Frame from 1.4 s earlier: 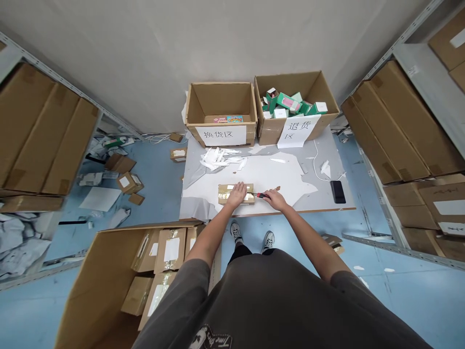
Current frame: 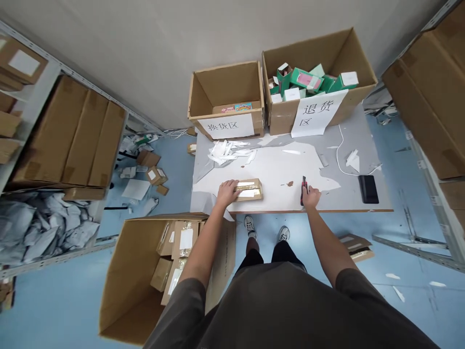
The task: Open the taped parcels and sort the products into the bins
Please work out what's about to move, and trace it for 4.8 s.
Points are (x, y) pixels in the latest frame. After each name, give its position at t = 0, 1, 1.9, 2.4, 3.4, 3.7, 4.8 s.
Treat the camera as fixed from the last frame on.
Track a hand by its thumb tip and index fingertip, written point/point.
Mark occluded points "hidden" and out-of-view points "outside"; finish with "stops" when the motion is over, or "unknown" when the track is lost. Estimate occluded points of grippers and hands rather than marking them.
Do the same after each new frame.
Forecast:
small brown cardboard parcel: (246, 190) (246, 191) (246, 194) (246, 194) (242, 190) (242, 190) (226, 188)
white crumpled packing paper: hidden hidden (251, 187) (251, 187) (251, 187) (247, 189) (239, 156)
left hand: (240, 190)/(238, 182) (239, 198)/(244, 194) (242, 216)/(241, 209) (243, 214)/(241, 211) (244, 209)/(244, 209) (241, 208)/(243, 206) (228, 207)/(229, 205)

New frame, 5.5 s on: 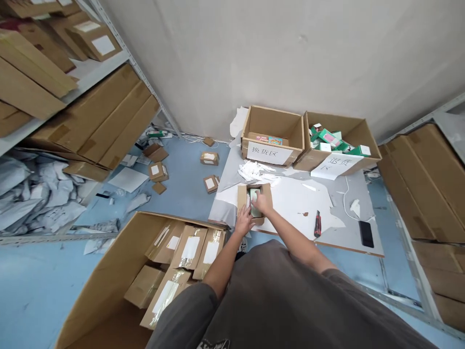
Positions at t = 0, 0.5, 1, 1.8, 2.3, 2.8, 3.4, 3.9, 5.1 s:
green and pink product box: (255, 200) (256, 201) (257, 200) (259, 199) (260, 204) (264, 200) (289, 195) (305, 195) (310, 192)
left hand: (253, 224)/(253, 221) (253, 223)/(253, 223) (254, 224)/(255, 224) (256, 223)/(255, 219) (254, 213)/(247, 207) (250, 208)/(248, 206) (241, 199)/(232, 192) (304, 211)/(295, 197) (308, 209)/(298, 191)
right hand: (253, 199)/(256, 192) (249, 209)/(258, 204) unknown

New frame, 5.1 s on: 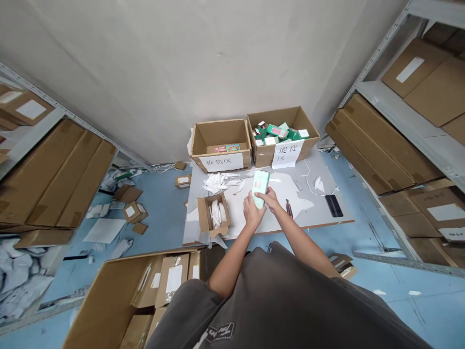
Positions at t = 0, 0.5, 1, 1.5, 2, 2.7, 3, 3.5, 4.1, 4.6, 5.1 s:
green and pink product box: (259, 188) (259, 192) (259, 189) (259, 193) (257, 187) (257, 194) (255, 194) (255, 199) (256, 198) (255, 200) (252, 198)
left hand: (263, 204)/(251, 190) (259, 207)/(248, 190) (262, 206)/(250, 192) (260, 208)/(252, 194) (261, 203)/(250, 190) (259, 208)/(254, 192) (259, 205)/(253, 194) (255, 207)/(251, 195) (249, 201)/(254, 193) (255, 206)/(253, 194) (253, 204)/(251, 191)
right hand: (255, 193)/(259, 188) (258, 197)/(258, 190) (255, 194)/(261, 187) (258, 197)/(260, 190) (254, 194)/(261, 185) (257, 199)/(259, 187) (255, 200)/(256, 190) (255, 205)/(256, 195) (254, 204)/(256, 191) (262, 196)/(262, 190) (280, 205)/(281, 199)

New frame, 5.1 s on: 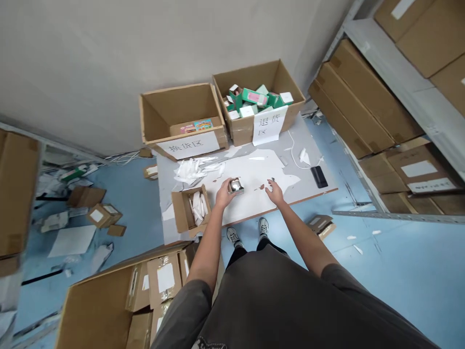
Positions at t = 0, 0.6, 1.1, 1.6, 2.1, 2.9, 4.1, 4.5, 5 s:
green and pink product box: (235, 186) (237, 186) (234, 188) (236, 187) (236, 187) (239, 208) stops
light blue tumbler bottle: (235, 185) (237, 185) (236, 187) (235, 185) (236, 173) (232, 172) (232, 168) (235, 169) (235, 171)
left hand: (236, 193)/(233, 178) (236, 194)/(234, 180) (239, 195)/(235, 177) (241, 195)/(237, 182) (244, 195)/(231, 174) (243, 192)/(231, 175) (245, 189)/(223, 173) (246, 195)/(224, 175) (244, 197)/(226, 172)
right hand: (267, 188)/(266, 181) (248, 186)/(247, 179) (238, 190)/(237, 181) (239, 190)/(236, 180) (239, 169)/(240, 162) (227, 179)/(229, 161) (231, 185)/(237, 162) (234, 187)/(238, 161) (234, 187)/(234, 159)

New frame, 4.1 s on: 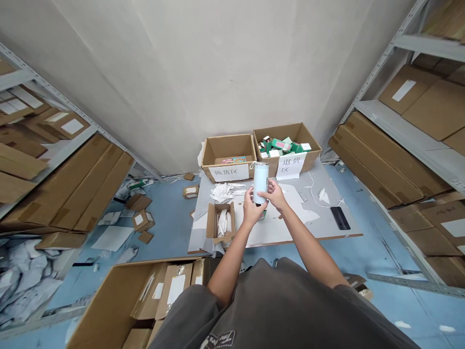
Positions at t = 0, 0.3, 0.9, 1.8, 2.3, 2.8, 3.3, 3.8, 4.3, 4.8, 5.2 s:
green and pink product box: (262, 215) (262, 215) (262, 215) (262, 215) (262, 215) (262, 215) (262, 215) (255, 209) stops
light blue tumbler bottle: (260, 184) (262, 185) (262, 185) (260, 186) (262, 188) (261, 188) (264, 192) (266, 196) (263, 198) (261, 199) (261, 203)
left hand: (267, 202)/(253, 188) (267, 205)/(253, 189) (266, 205)/(255, 188) (265, 204)/(252, 190) (266, 207)/(256, 191) (266, 206)/(256, 191) (263, 207)/(258, 193) (262, 213)/(259, 205) (261, 213)/(253, 203) (260, 215)/(254, 199) (259, 214)/(256, 200)
right hand: (258, 194)/(263, 181) (261, 195)/(265, 180) (261, 193)/(262, 178) (257, 193)/(262, 174) (258, 190)/(265, 175) (258, 189)/(263, 175) (261, 189)/(265, 178) (265, 194)/(271, 184) (262, 197)/(268, 189) (259, 199)/(264, 189) (258, 208)/(261, 198)

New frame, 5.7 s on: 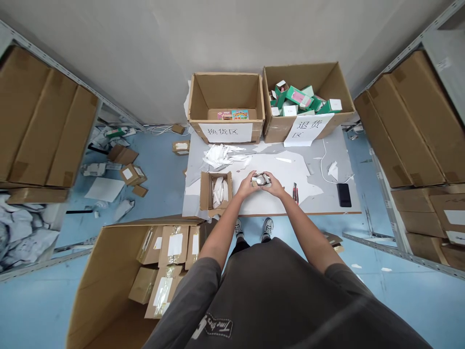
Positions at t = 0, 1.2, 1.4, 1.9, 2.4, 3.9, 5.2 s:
right hand: (261, 187)/(262, 175) (255, 181)/(255, 181) (255, 181)/(256, 183) (258, 179)/(261, 179) (264, 188)/(265, 171) (266, 186)/(265, 176) unknown

